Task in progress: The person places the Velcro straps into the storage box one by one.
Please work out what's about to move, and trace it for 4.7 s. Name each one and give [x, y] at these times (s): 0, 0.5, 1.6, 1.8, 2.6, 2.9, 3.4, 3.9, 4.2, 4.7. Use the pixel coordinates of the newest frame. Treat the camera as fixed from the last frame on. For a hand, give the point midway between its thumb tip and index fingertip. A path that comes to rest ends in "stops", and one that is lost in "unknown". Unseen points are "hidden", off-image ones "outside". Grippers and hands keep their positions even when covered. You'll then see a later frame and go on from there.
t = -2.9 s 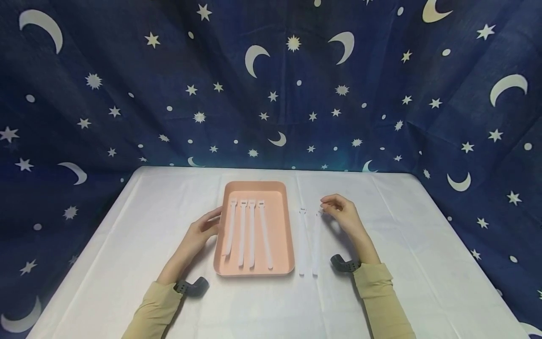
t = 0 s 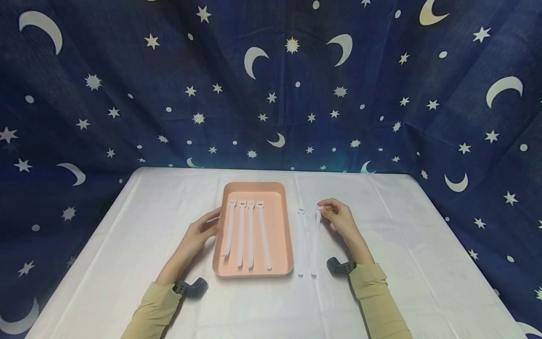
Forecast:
white Velcro strap: [316, 241] [317, 240] [318, 237] [318, 237] [318, 234] [320, 230] [317, 230] [306, 227] [295, 226] [280, 229]
right hand: [323, 208] [323, 206] [325, 200] [324, 199] [323, 197] [331, 191] [330, 189] [316, 183] [302, 184] [282, 189]

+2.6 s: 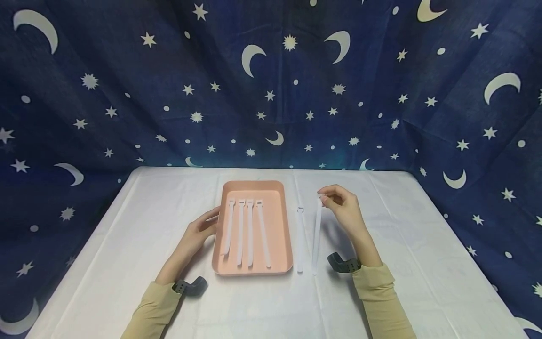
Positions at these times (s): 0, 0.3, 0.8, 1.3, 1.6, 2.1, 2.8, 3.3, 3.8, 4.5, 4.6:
white Velcro strap: [317, 233] [318, 228] [316, 228] [305, 225] [294, 224] [279, 228] [272, 228] stops
right hand: [322, 195] [330, 189] [328, 187] [315, 181] [300, 182] [280, 188] [271, 192] stops

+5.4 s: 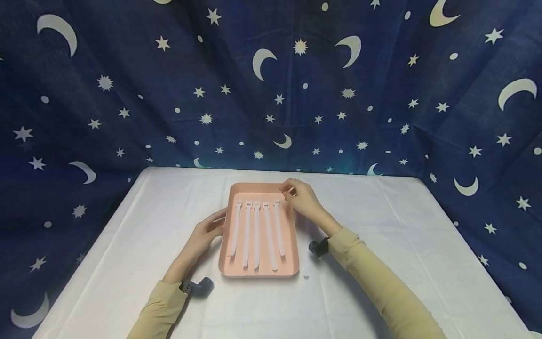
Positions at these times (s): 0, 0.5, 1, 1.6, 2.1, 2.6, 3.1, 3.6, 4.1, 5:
right hand: [284, 192] [290, 192] [304, 194] [313, 201] [317, 203] [316, 206] [314, 210] [312, 210] [312, 209] [314, 202]

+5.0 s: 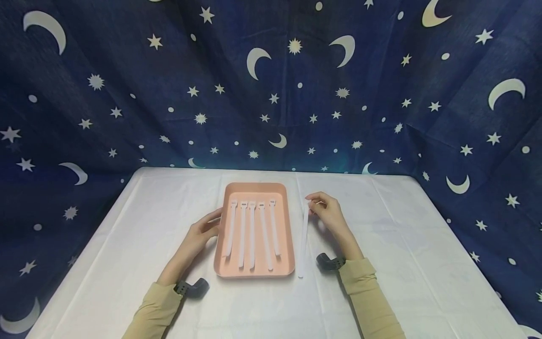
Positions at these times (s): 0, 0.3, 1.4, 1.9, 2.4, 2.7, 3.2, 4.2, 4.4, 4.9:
white Velcro strap: [304, 238] [303, 238] [306, 232] [307, 227] [297, 226] [288, 228] [284, 230] [283, 234] stops
right hand: [310, 202] [309, 200] [313, 191] [316, 186] [303, 183] [293, 187] [287, 194] [285, 202] stops

